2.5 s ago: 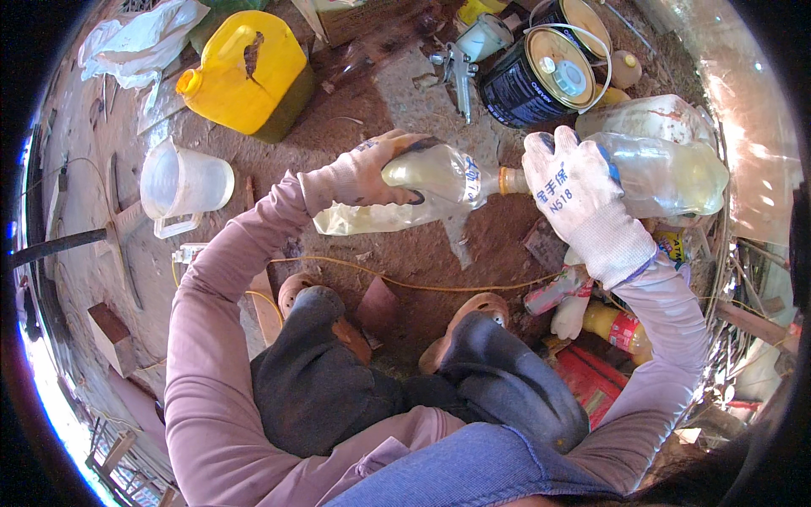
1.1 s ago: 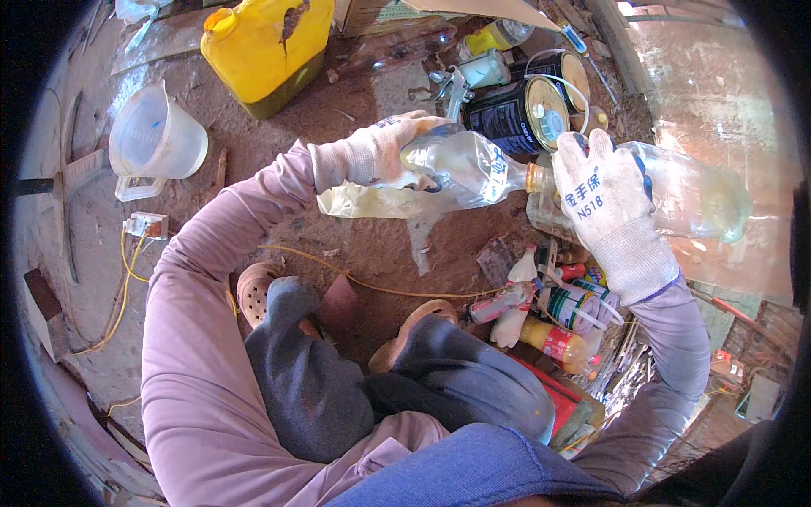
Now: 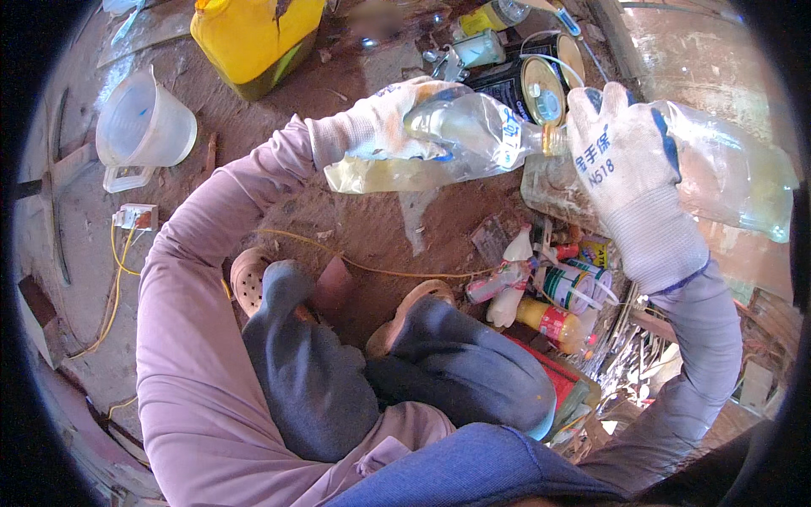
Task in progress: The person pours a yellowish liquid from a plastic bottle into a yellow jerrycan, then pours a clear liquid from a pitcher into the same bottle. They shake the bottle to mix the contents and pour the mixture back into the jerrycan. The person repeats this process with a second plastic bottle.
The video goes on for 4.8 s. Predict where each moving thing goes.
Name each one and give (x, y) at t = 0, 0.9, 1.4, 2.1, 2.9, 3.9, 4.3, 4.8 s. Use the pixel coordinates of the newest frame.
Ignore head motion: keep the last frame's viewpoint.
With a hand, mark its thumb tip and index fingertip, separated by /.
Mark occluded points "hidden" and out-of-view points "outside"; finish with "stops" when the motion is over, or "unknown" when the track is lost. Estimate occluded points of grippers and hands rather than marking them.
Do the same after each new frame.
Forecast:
large clear plastic bottle with blue-and-white label: (437, 143) (354, 92) (426, 112) (427, 119) (434, 124) (424, 129) (416, 130) (388, 128)
clear unlabelled plastic bottle: (691, 162) (448, 92) (463, 70) (462, 60) (470, 68) (466, 76) (468, 74) (633, 115)
red bottle cap: hidden (502, 89) (487, 68) (496, 55) (497, 58) (489, 66) (497, 63) (716, 158)
left hand: (437, 156)/(458, 92) (350, 98)/(333, 48) (426, 117)/(449, 64) (423, 128)/(459, 75) (432, 133)/(466, 81) (419, 135)/(446, 84) (418, 143)/(440, 87) (380, 125)/(379, 82)
right hand: (588, 129)/(588, 113) (475, 82)/(493, 65) (480, 76)/(476, 48) (503, 64)/(494, 42) (491, 64)/(499, 45) (486, 71)/(495, 57) (483, 66)/(503, 60) (703, 131)/(709, 132)

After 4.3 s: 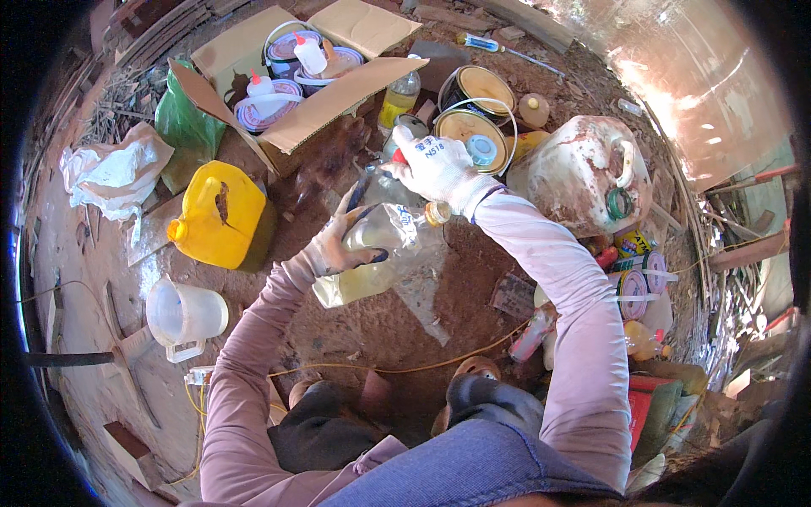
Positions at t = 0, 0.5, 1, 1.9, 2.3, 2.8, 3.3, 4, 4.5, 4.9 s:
large clear plastic bottle with blue-and-white label: (374, 250) (346, 262) (348, 257) (349, 279) (356, 284) (369, 297) (372, 304) (366, 285) (404, 318) (367, 250)
clear unlabelled plastic bottle: (384, 181) (528, 106) (517, 88) stops
red bottle cap: (399, 156) (637, 68) hidden hidden hidden hidden hidden hidden hidden hidden
gold bottle cap with white inside: (453, 145) (453, 145) (453, 145) (411, 200) (427, 234) (434, 260) (445, 274) (367, 185) (403, 204) (318, 171)
left hand: (379, 260)/(376, 201) (334, 266)/(324, 228) (344, 254)/(328, 218) (354, 274)/(345, 230) (360, 285)/(353, 235) (370, 305)/(359, 250) (381, 312)/(371, 258) (358, 261)/(355, 248) (381, 255)/(388, 254) (366, 229)/(375, 228)
right hand: (388, 168)/(404, 149) (598, 55)/(610, 48) (481, 136)/(473, 120) (441, 209)/(407, 195) (430, 234)/(426, 218) (426, 251)/(449, 262) (434, 268)/(456, 267) (507, 197)/(489, 213) (509, 212)/(502, 219) (504, 221)/(496, 223)

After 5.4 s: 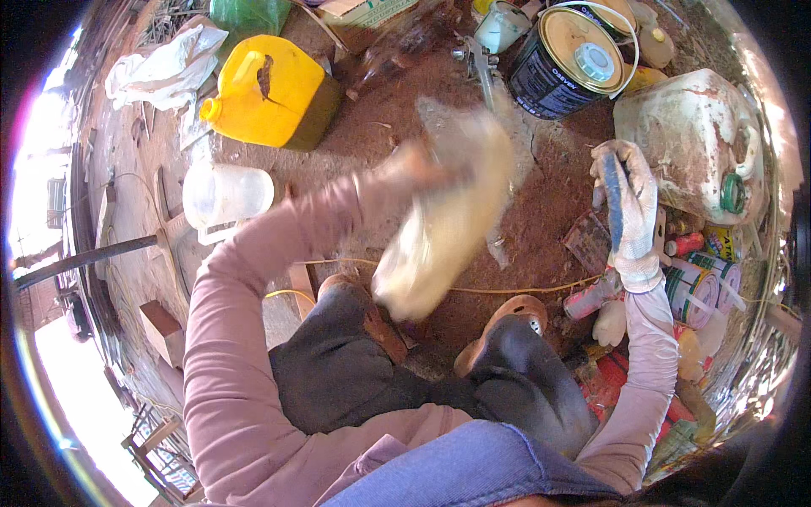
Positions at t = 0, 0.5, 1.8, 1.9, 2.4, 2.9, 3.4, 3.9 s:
large clear plastic bottle with blue-and-white label: (446, 209) (456, 259) (466, 134) (469, 239) (473, 219) (445, 152) (458, 172) (467, 305)
gold bottle cap with white inside: (470, 96) (544, 160) (404, 28) (529, 120) (500, 88) (397, 33) (468, 40) (559, 209)
left hand: (446, 128)/(453, 126) (475, 164)/(476, 148) (447, 111)/(465, 120) (472, 125)/(492, 138) (462, 125)/(486, 144) (442, 87)/(462, 103) (470, 133)/(489, 135) (496, 241)/(504, 215)
right hand: (604, 155)/(594, 154) (599, 156)/(592, 155) (595, 163)/(591, 154) (606, 164)/(601, 155) (598, 164)/(597, 154) (585, 161)/(588, 152) (589, 157)/(592, 147) (597, 154)/(598, 145)

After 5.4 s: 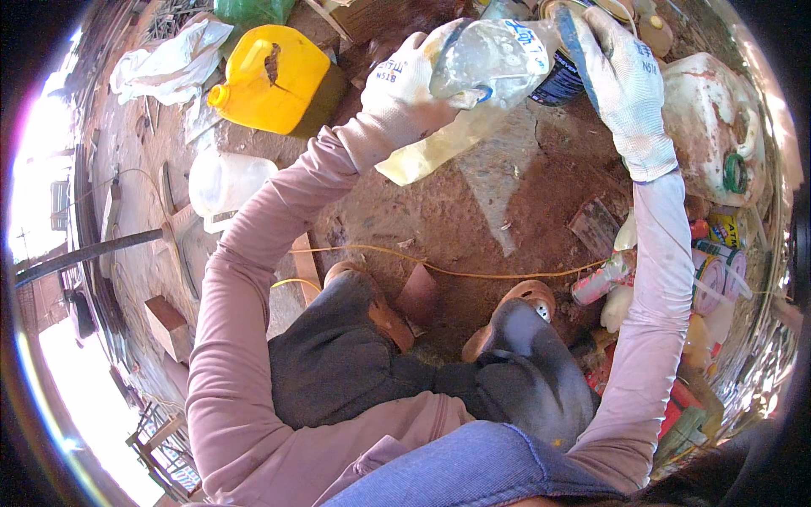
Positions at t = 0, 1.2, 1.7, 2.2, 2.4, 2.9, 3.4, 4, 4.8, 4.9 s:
large clear plastic bottle with blue-and-white label: (466, 95) (382, 215) (369, 217) (371, 222) (367, 222) (241, 195) (177, 181) (166, 183) (159, 178) (159, 179)
gold bottle cap with white inside: (564, 30) (485, 176) (461, 175) (456, 171) (447, 173) (476, 140) (474, 146) (467, 151) stops
left hand: (475, 96)/(459, 28) (403, 216)/(424, 148) (379, 228)/(388, 158) (375, 229)/(378, 159) (372, 230)/(374, 160) (250, 200)/(219, 152) (179, 188)/(155, 162) (177, 179)/(155, 141) (166, 173)/(154, 135) (163, 174)/(152, 137)
right hand: (568, 28)/(573, 5) (490, 177)/(483, 159) (473, 182)/(466, 166) (456, 170)/(448, 156) (467, 175)/(441, 162) (485, 155)/(475, 116) (481, 160)/(472, 130) (476, 164)/(467, 136) (476, 167)/(465, 140) (474, 169)/(463, 142)

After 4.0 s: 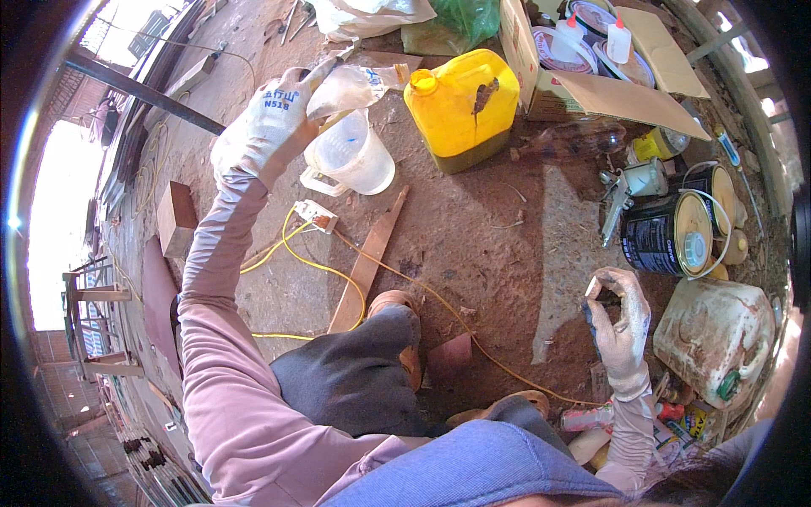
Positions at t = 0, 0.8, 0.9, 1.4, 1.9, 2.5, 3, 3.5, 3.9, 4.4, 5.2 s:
large clear plastic bottle with blue-and-white label: (310, 108) (303, 97) (301, 97) (300, 94) (297, 89) (291, 79) (288, 45) outside outside outside outside
gold bottle cap with white inside: (593, 288) (592, 290) (590, 290) (589, 291) (588, 293) (588, 294) (588, 295) (591, 295) (594, 293) (592, 297) (565, 304)
left hand: (323, 114)/(330, 62) (312, 97)/(329, 54) (309, 96)/(325, 54) (306, 94)/(320, 57) (306, 87)/(332, 51) (306, 77)/(345, 39) (328, 33)/(376, 19) (443, 34)/(467, 11) (429, 26)/(434, 28) (433, 26)/(437, 25) (380, 43)/(412, 27)
right hand: (592, 300)/(600, 279) (589, 302)/(598, 281) (588, 302)/(596, 281) (588, 302)/(594, 280) (585, 306)/(592, 285) (585, 304)/(592, 284) (585, 305)/(592, 285) (588, 307)/(594, 289) (592, 305)/(597, 287) (591, 304)/(595, 286) (555, 316)/(567, 293)

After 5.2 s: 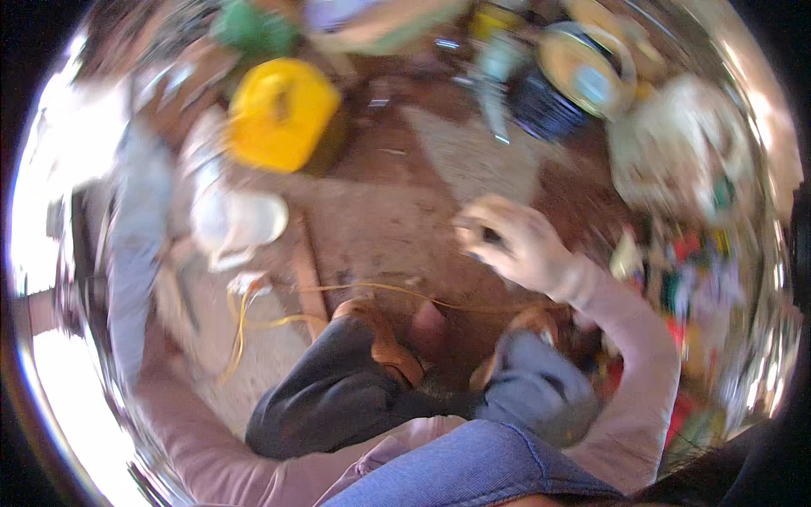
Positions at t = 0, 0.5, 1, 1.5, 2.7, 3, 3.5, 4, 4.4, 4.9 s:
large clear plastic bottle with blue-and-white label: (114, 120) (126, 110) (121, 125) (104, 141) (177, 148) stops
gold bottle cap with white inside: (464, 233) (485, 265) (499, 253) (494, 249) stops
red-labelled bottle of yellow liquid: hidden hidden hidden hidden (694, 356) (692, 343) (686, 306) (449, 160) (451, 140) (453, 147)
left hand: (184, 129)/(196, 98) (138, 131)/(164, 85) (129, 153)/(167, 101) (157, 136)/(185, 86) (417, 319)/(450, 307) (436, 343)/(467, 326) (510, 348)/(543, 272) (491, 179)/(437, 115) (496, 155)/(461, 99) (486, 175)/(475, 106)
right hand: (468, 249)/(463, 220) (476, 277)/(476, 258) (494, 257)/(502, 249) (511, 231)/(510, 224) (714, 344)/(717, 348) (706, 349)/(708, 349) (758, 312)/(773, 290) (471, 136)/(479, 115) (460, 109)/(493, 110) (468, 128)/(485, 108)

